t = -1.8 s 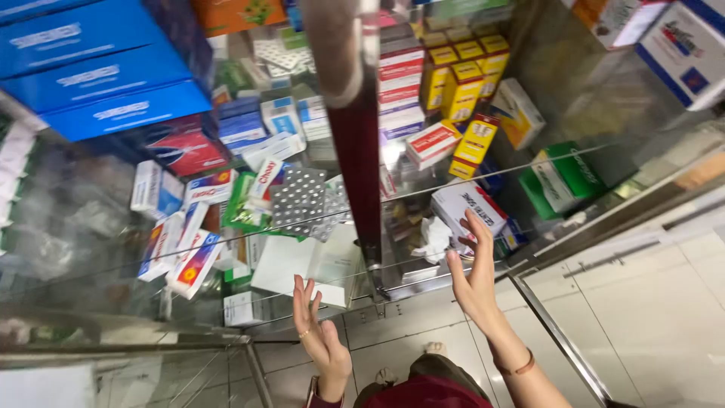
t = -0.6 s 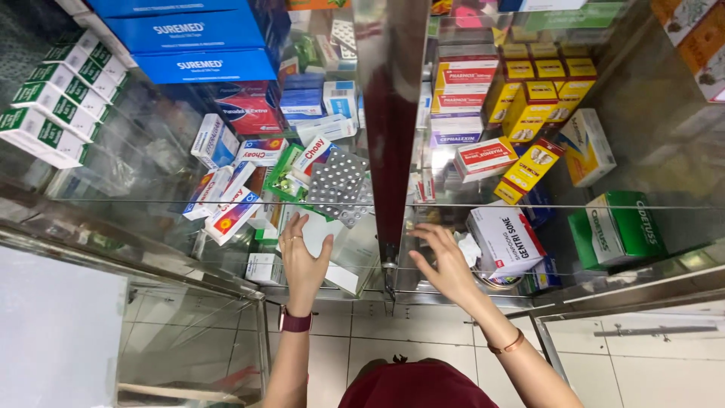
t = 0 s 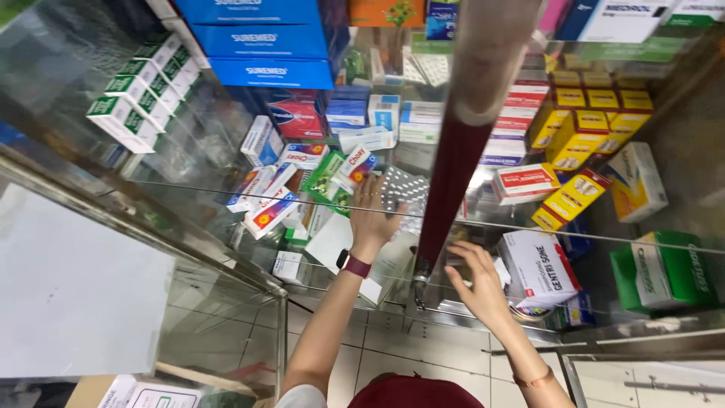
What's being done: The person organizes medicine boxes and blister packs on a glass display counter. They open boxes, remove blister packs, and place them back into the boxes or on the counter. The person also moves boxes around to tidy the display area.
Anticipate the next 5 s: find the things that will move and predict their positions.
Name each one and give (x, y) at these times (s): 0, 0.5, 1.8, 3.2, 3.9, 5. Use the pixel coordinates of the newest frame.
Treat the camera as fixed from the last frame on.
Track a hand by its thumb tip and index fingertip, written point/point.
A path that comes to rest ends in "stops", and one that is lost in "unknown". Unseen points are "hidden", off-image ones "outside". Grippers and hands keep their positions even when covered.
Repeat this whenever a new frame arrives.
white and red Choay medicine box: (249, 189) (254, 184) (395, 332) (358, 343) (296, 313) (289, 309)
silver blister pack of pills: hidden hidden hidden hidden (400, 208) (288, 384)
left hand: (405, 205)/(380, 175) (256, 209)/(242, 196) (408, 359)/(407, 340) (385, 358)/(343, 314) (317, 321)/(283, 282) (306, 341)/(272, 297)
right hand: (449, 269)/(453, 249) (450, 270)/(454, 250) (429, 336)/(427, 301) (380, 325)/(376, 314) (374, 215)/(376, 194) (289, 376)/(305, 362)

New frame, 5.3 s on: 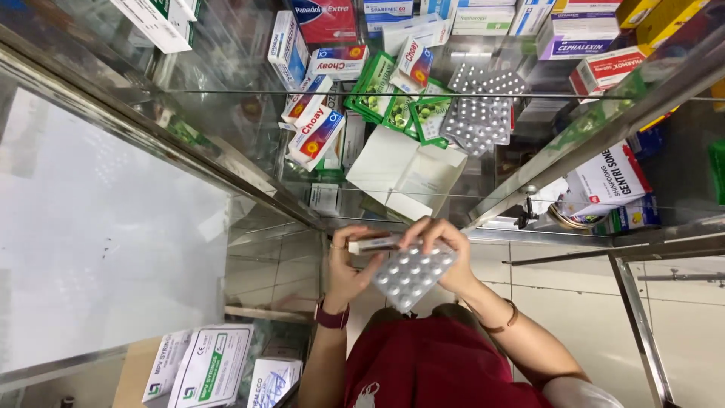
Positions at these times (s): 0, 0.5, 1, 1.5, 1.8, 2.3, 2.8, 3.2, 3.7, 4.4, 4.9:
white and red Choay medicine box: (374, 245) (373, 258) (384, 251) (363, 254) (355, 260) (352, 263) (356, 256) (351, 251) (350, 247) stops
silver blister pack of pills: (413, 275) (463, 232) (420, 237) (394, 239) (370, 258) (366, 269) (369, 270) (351, 274) (349, 260) (350, 261) (349, 255)
left hand: (380, 255)/(363, 229) (363, 241)/(346, 207) (405, 253)/(388, 217) (384, 257)/(362, 221) (378, 258)/(348, 236) (377, 281)/(337, 253) (380, 253)/(333, 250) (374, 243)/(325, 249) (373, 242)/(326, 249) (374, 243)/(330, 255) (366, 240)/(327, 248)
right hand: (407, 273)/(423, 259) (468, 223)/(474, 218) (470, 240)/(442, 233) (408, 237)/(407, 227) (410, 271)/(407, 259) (389, 291)/(391, 274) (390, 289)/(386, 274) (377, 296)/(371, 276) (392, 279)/(370, 255) (379, 276)/(373, 259) (375, 271)/(367, 257)

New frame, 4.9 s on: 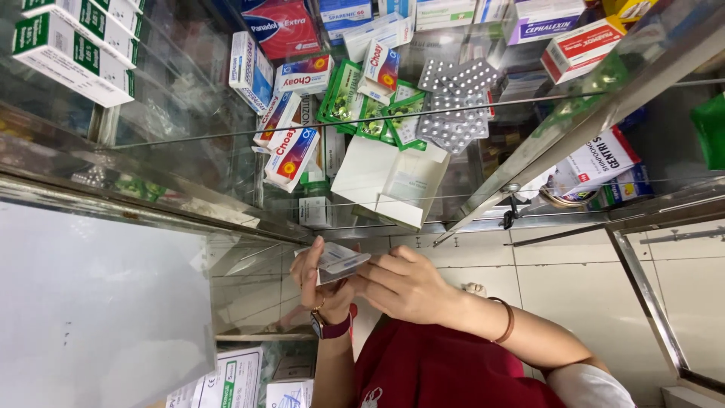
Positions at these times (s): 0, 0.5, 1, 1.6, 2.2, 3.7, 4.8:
white and red Choay medicine box: (339, 260) (345, 259) (341, 260) (341, 257) (346, 262) (338, 263) (358, 259)
silver blister pack of pills: hidden (458, 109) (439, 125) (431, 143) (351, 331) (341, 269) hidden
left hand: (357, 252)/(315, 270) (360, 245)/(318, 257) (358, 247)/(313, 259) (360, 246)/(311, 252) (372, 253)/(315, 255) (364, 253)/(312, 270) (383, 261)/(342, 244)
right hand: (369, 286)/(358, 273) (432, 125)/(451, 96) (426, 155)/(421, 144) (410, 171)/(425, 144) (373, 324)/(374, 316) (367, 284)/(359, 276) (377, 257)/(369, 239)

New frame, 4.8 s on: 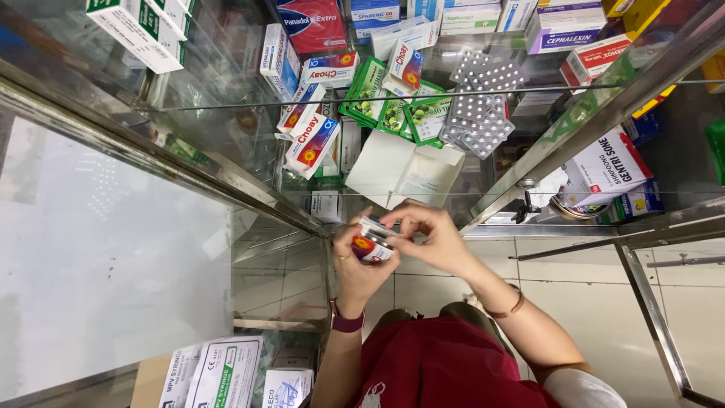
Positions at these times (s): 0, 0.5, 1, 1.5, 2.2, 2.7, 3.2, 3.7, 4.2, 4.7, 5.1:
white and red Choay medicine box: (373, 243) (379, 243) (385, 242) (374, 241) (375, 243) (381, 230) (323, 232) (321, 230) (309, 176) (297, 160) (296, 158)
white and red Choay medicine box: (312, 144) (312, 144) (312, 144) (312, 144) (312, 144) (312, 144) (312, 144) (312, 149) (367, 159) (372, 139) (366, 143)
white and red Choay medicine box: (300, 109) (300, 109) (300, 109) (300, 109) (300, 109) (300, 109) (300, 109) (307, 104) (348, 109) (341, 112) (336, 112)
left hand: (396, 247)/(359, 226) (398, 254)/(367, 227) (402, 252)/(375, 228) (401, 239)/(360, 221) (399, 246)/(365, 231) (357, 237)/(337, 224) (328, 257)/(311, 246) (319, 255)/(298, 245) (316, 197)/(293, 187) (312, 189)/(295, 172) (339, 226)/(319, 211)
right hand: (392, 242)/(385, 225) (400, 227)/(392, 215) (387, 242)/(387, 213) (391, 240)/(390, 231) (394, 243)/(390, 230) (404, 230)/(400, 206) (337, 190)/(331, 154) (305, 174)/(297, 134) (359, 181)/(349, 147) (343, 195)/(328, 152) (309, 190)/(296, 117)

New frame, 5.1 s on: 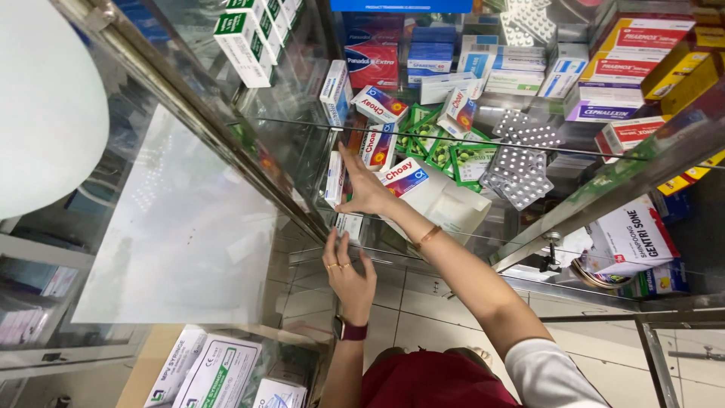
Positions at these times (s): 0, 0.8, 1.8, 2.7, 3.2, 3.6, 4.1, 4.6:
white and red Choay medicine box: (400, 178) (400, 178) (398, 182) (430, 251) (435, 246) (434, 255) (434, 258) (438, 250)
left hand: (360, 250)/(345, 233) (361, 265)/(356, 253) (406, 202)/(376, 173) (436, 266)/(429, 218) (436, 256)/(441, 247) (434, 268)/(412, 251) (436, 262)/(414, 244) (455, 268)/(422, 232)
right hand: (337, 211)/(341, 143) (317, 203)/(322, 146) (447, 290)/(444, 270) (454, 234)/(455, 228) (466, 239)/(475, 239) (474, 242)/(460, 228) (452, 270)/(454, 233) (446, 270)/(461, 252)

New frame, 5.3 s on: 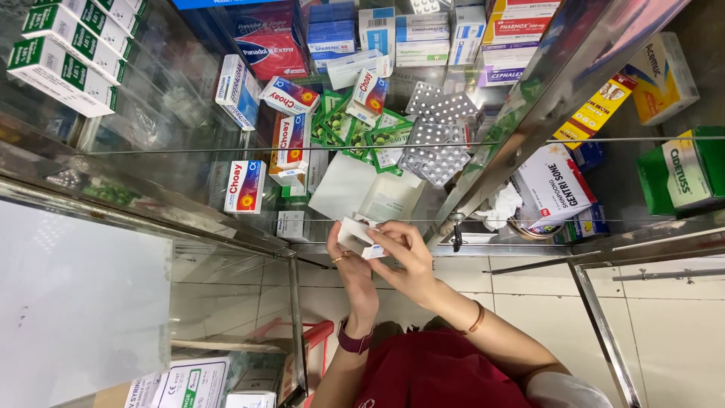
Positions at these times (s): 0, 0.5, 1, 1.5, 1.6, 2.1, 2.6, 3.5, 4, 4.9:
white and red Choay medicine box: (362, 238) (358, 241) (339, 241) (378, 243) (380, 245) (371, 260) (376, 255) stops
silver blister pack of pills: hidden hidden hidden (429, 160) (427, 162) (529, 283) (389, 268) (382, 265) (377, 267) (375, 264)
left hand: (352, 259)/(335, 225) (385, 250)/(331, 225) (365, 252)/(314, 230) (399, 262)/(357, 226) (399, 261)/(356, 228) (391, 264)/(343, 242) (394, 257)/(347, 240) (390, 258)/(349, 243) (387, 256)/(353, 244) (396, 253)/(355, 243)
right hand: (370, 258)/(371, 233) (370, 256)/(374, 237) (410, 313)/(393, 263) (434, 182)/(479, 136) (431, 185)/(467, 151) (559, 267)/(567, 258) (410, 282)/(419, 272) (409, 286)/(400, 264) (410, 293)/(393, 264) (414, 285)/(396, 263)

